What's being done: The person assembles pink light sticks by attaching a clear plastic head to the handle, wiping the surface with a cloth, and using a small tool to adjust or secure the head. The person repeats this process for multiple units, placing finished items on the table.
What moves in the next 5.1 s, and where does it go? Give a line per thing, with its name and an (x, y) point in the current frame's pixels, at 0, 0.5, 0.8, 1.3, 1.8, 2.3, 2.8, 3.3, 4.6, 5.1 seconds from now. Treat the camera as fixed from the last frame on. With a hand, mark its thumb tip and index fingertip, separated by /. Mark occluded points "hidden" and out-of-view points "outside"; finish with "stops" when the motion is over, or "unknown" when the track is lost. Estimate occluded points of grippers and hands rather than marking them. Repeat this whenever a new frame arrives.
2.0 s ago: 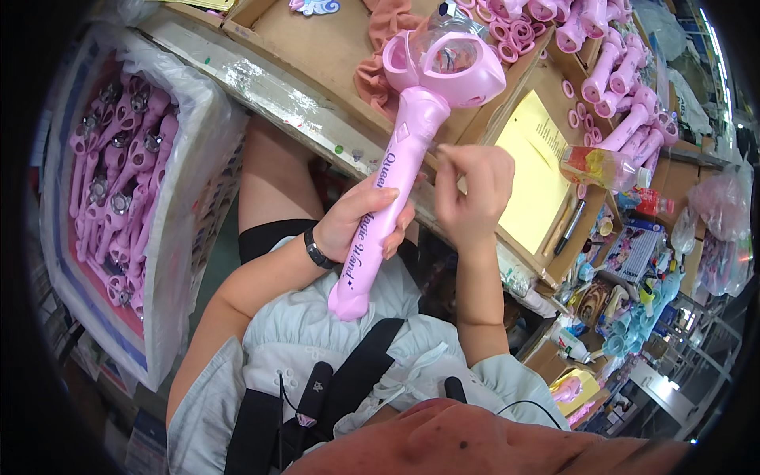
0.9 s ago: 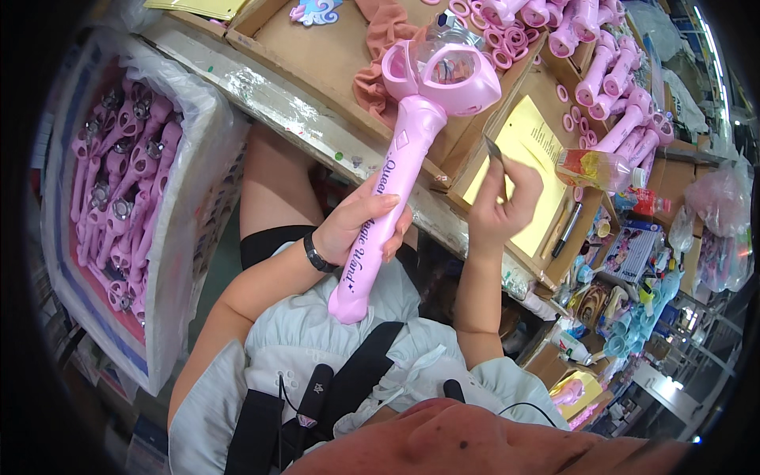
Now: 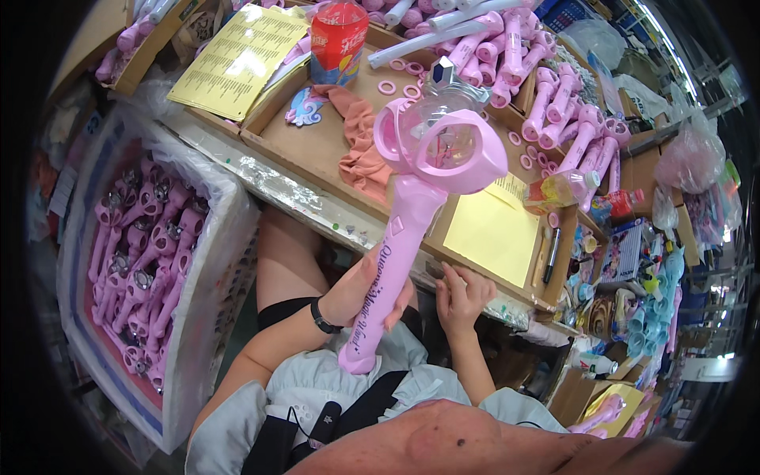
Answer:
pink light stick with silver crown: (410, 214) (391, 215) (409, 212) (320, 199) (339, 192) (347, 194) (326, 200) (342, 198) (363, 218) (357, 231)
small knife with yellowish handle: (437, 271) (442, 274) (445, 276) (450, 280) stops
left hand: (368, 258)/(414, 247) (345, 242)/(399, 262) (370, 249)/(397, 250) (266, 193)/(320, 148) (344, 210)/(352, 195) (365, 232)/(368, 199) (251, 186)/(329, 156) (344, 231)/(364, 192) (301, 163)/(280, 135) (324, 173)/(308, 137)
right hand: (438, 280)/(447, 265) (467, 256)/(504, 193) (524, 145)/(515, 124) (349, 324)/(353, 299) (349, 304)/(362, 282) (347, 301)/(364, 280) (346, 310)/(359, 285) (347, 308)/(361, 285) (384, 312)/(359, 277) (405, 316)/(366, 303)

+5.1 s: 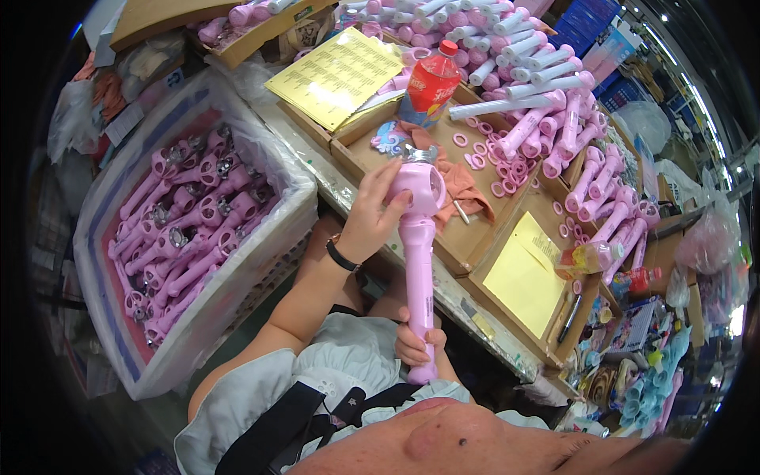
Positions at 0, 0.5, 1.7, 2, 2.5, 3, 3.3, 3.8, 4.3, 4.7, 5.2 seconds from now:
pink light stick with silver crown: (418, 252) (395, 231) hidden hidden hidden hidden hidden hidden hidden hidden hidden
pink light stick with silver crown: hidden hidden hidden hidden (157, 252) (113, 220) (128, 224) (288, 220) (327, 213) (335, 234) (364, 266)
salmon-orange cloth: (457, 188) (457, 188) (457, 188) (457, 188) (457, 188) (457, 188) (457, 188) (441, 187) (342, 249) (327, 279) (376, 323)
small white pointed tool: (462, 213) (462, 213) (462, 213) (462, 213) (462, 212) (461, 211) (461, 210) (460, 203) (458, 194) stops
left hand: (404, 197)/(396, 163) (355, 179)/(388, 169) (439, 288)/(452, 254) (296, 263)/(297, 241) (178, 244)/(182, 226) (109, 215)/(85, 213) (59, 310)/(53, 284) (193, 186)/(187, 137) (292, 165)/(280, 131) (287, 169)/(270, 128) (286, 183)/(324, 127)
right hand: (437, 336)/(405, 318) (386, 344)/(391, 314) (581, 153)/(600, 156) (585, 162)/(594, 167) (575, 215)/(579, 210) (455, 192)/(458, 187) (466, 218)/(472, 211) (441, 190)/(440, 172) (345, 232)/(376, 174) (335, 271)/(357, 217) (357, 274)/(330, 255)

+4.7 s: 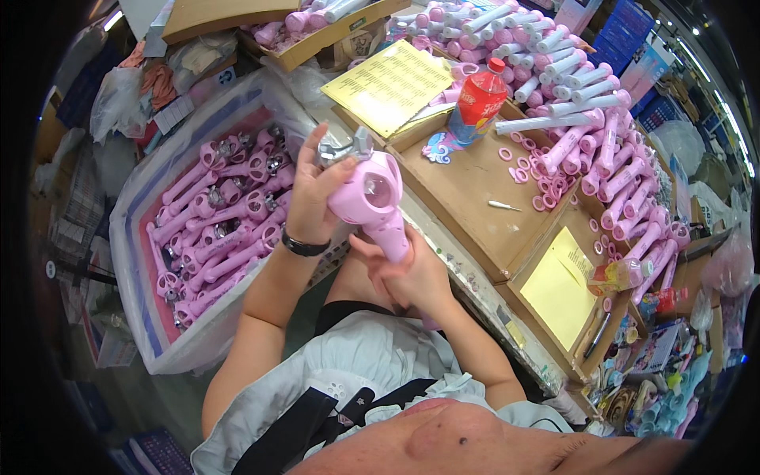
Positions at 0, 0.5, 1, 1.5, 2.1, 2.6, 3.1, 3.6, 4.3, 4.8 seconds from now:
pink light stick with silver crown: (387, 232) (415, 261) (415, 253) (380, 234) (388, 212) (387, 207) (393, 202) (414, 204) (416, 216) (454, 265)
salmon-orange cloth: (382, 267) (423, 307) (417, 285) (400, 333) (401, 339) (407, 336) (410, 332) (407, 335) (452, 291) (511, 264)
left hand: (349, 167)/(333, 129) (351, 177)/(385, 131) (395, 202)/(384, 142) (334, 139)/(343, 115) (349, 190)/(415, 180) (342, 175)/(409, 178) (364, 167)/(396, 174) (396, 186)/(424, 198) (402, 198)/(426, 208) (455, 289)/(450, 236)
right hand: (382, 268)/(407, 219) (406, 269)/(381, 252) (406, 260)/(395, 211) (391, 330)/(382, 302) (399, 346)/(388, 300) (396, 345)/(391, 303) (400, 343)/(412, 291) (402, 330)/(401, 296) (462, 288)/(475, 265) (524, 200)/(517, 183)

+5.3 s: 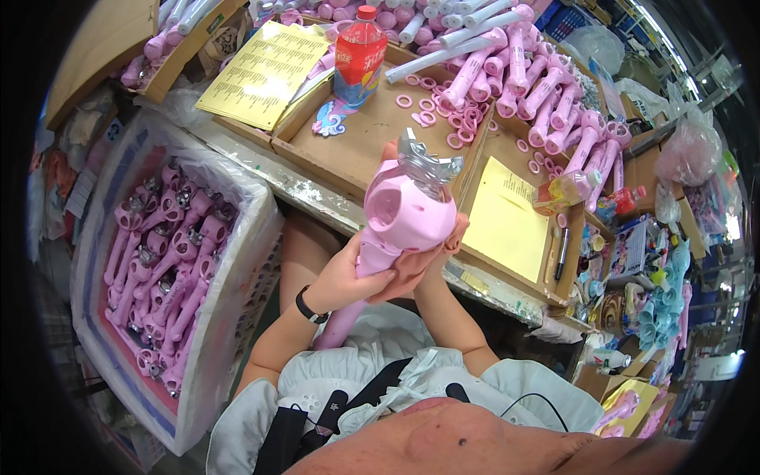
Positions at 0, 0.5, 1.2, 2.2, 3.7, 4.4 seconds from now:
pink light stick with silver crown: (380, 252) (387, 249) (387, 252) (389, 264) (368, 237) (373, 240)
salmon-orange cloth: (422, 255) (438, 247) (442, 253) (434, 294) (437, 152) (437, 152)
small knife with yellowish handle: (470, 280) (470, 280) hidden hidden (468, 288) (445, 221)
left hand: (392, 274)/(386, 226) (402, 264)/(401, 232) (395, 252)/(409, 238) (403, 266)/(400, 206) (356, 196)/(417, 229) (360, 202)/(422, 229)
right hand: (429, 220)/(439, 183) (471, 208)/(464, 180) (427, 244)/(469, 210) (457, 228)/(428, 202) (469, 293)/(472, 283) (426, 225)/(434, 214)

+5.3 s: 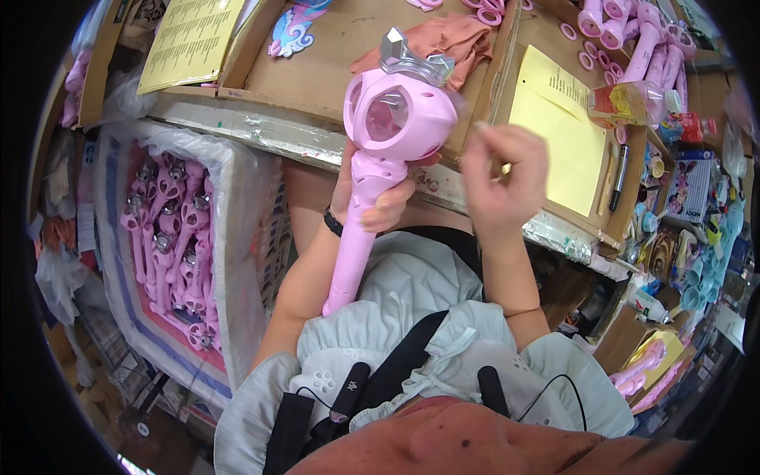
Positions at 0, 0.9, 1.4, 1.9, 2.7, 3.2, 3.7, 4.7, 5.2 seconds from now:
small knife with yellowish handle: (489, 148) (458, 171) (460, 165) (483, 140) (431, 162) (425, 148) (429, 146) (462, 145) (437, 155)
left hand: (343, 133)/(438, 156) (342, 130)/(436, 153) (344, 132)/(437, 156) (344, 133)/(435, 152) (340, 130)/(436, 150) (344, 129)/(436, 150) (339, 131)/(434, 151) (352, 136)/(435, 155) (370, 140)/(433, 151)
right hand: (455, 149)/(468, 137) (445, 161)/(453, 152) (443, 159)/(455, 147) (449, 147)/(460, 136) (439, 160)/(449, 152) (436, 148)/(445, 139) (443, 147)/(454, 141) (450, 144)/(458, 134) (455, 148)/(467, 138)

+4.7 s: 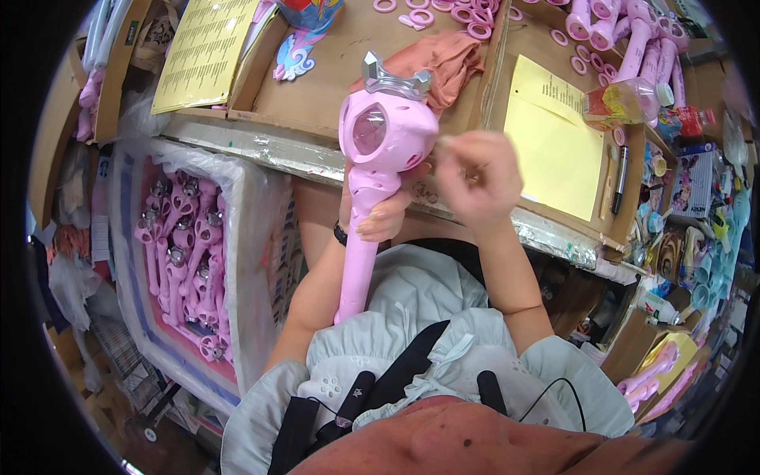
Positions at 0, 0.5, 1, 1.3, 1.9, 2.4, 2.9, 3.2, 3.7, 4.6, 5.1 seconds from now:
small knife with yellowish handle: (451, 157) (429, 168) (445, 164) (460, 156) (474, 142) (474, 140) (463, 140) (469, 138) (467, 136) (517, 184) (598, 286)
left hand: (353, 153)/(430, 168) (369, 157)/(428, 164) (344, 152)/(428, 168) (343, 150)/(431, 165) (342, 145)/(428, 159) (341, 145)/(428, 159) (342, 150)/(430, 159) (353, 153)/(430, 157) (350, 146)/(434, 162) (352, 149)/(436, 159) (368, 162)/(413, 147)
right hand: (441, 157)/(446, 146) (446, 160)/(455, 150) (442, 158)/(453, 146) (455, 155)/(465, 145) (462, 148)/(470, 141) (458, 150)/(469, 143) (446, 150)/(461, 140) (454, 148)/(466, 139) (456, 147)/(466, 138) (509, 186)/(522, 180) (608, 284)/(607, 280)

